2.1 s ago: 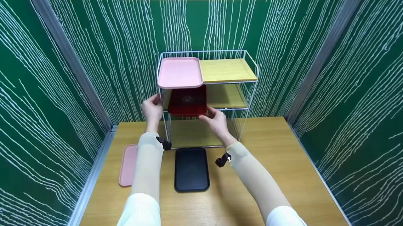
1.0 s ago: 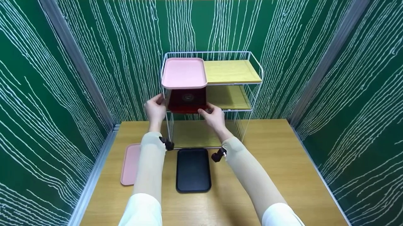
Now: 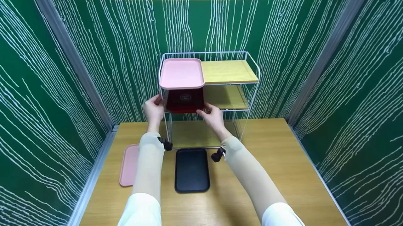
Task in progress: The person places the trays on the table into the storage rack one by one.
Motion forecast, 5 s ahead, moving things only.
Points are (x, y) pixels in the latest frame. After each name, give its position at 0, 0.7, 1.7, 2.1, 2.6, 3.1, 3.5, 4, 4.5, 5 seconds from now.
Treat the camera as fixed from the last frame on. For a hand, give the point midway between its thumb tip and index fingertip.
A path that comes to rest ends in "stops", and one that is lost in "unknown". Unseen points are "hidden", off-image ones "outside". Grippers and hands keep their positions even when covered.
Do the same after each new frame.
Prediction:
right hand: (208, 105) (210, 108) (216, 125) (217, 135) (217, 152) (217, 166) (215, 173) (215, 175) (219, 174) (219, 174)

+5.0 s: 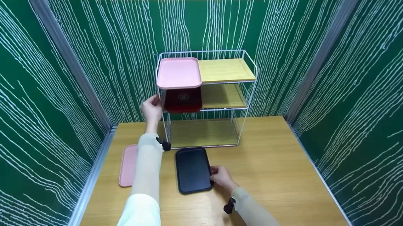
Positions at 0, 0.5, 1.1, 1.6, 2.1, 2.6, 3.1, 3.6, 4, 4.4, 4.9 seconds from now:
black tray: (194, 170) (195, 170) (195, 170) (196, 170) (201, 167) (210, 161) (217, 155) (218, 152) (221, 148) (224, 140) (226, 132)
right hand: (218, 173) (220, 173) (220, 173) (222, 172) (227, 168) (236, 163) (243, 159) (245, 155) (248, 151) (251, 145) (253, 138)

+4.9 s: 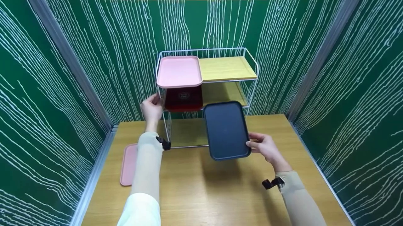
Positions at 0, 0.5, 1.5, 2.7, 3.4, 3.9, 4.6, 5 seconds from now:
black tray: (227, 131) (226, 122) (224, 108) (223, 105) (222, 104) (222, 102) (221, 98) (221, 97)
right hand: (255, 137) (254, 129) (250, 115) (249, 117) (245, 117) (247, 114) (246, 110) (244, 108)

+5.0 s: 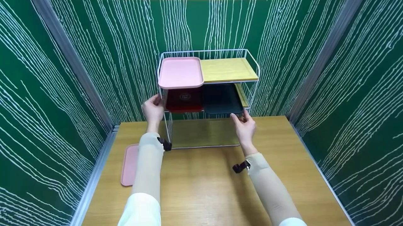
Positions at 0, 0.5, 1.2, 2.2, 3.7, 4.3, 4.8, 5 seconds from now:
left hand: (171, 96) (171, 96) (171, 96) (172, 95) (171, 96) (171, 96) (169, 104) (166, 127)
right hand: (245, 109) (243, 108) (243, 107) (242, 106) (259, 94) (258, 97) stops

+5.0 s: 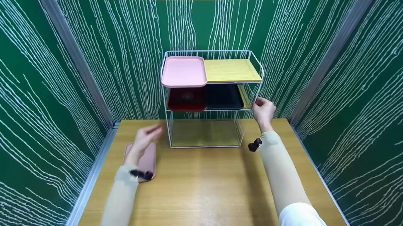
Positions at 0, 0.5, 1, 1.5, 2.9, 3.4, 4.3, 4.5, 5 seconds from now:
pink tray: (144, 162) (144, 162) (144, 162) (133, 158) (134, 161) (141, 165) (160, 170) (165, 168) (181, 161)
left hand: (167, 126) (130, 161) (130, 172) (128, 174) (130, 175) (134, 177) (152, 176) (158, 175) (172, 169)

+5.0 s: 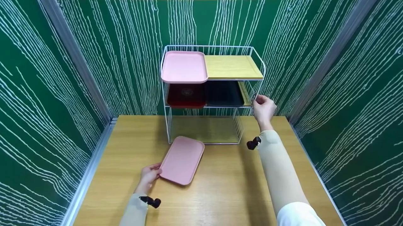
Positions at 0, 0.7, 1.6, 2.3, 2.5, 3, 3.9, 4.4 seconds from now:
pink tray: (182, 160) (198, 142) (201, 138) (202, 135) (203, 135) (203, 135) (203, 132) (203, 131)
left hand: (170, 166) (189, 153) (194, 147) (197, 144) (201, 145) (202, 150) (203, 147) (204, 146)

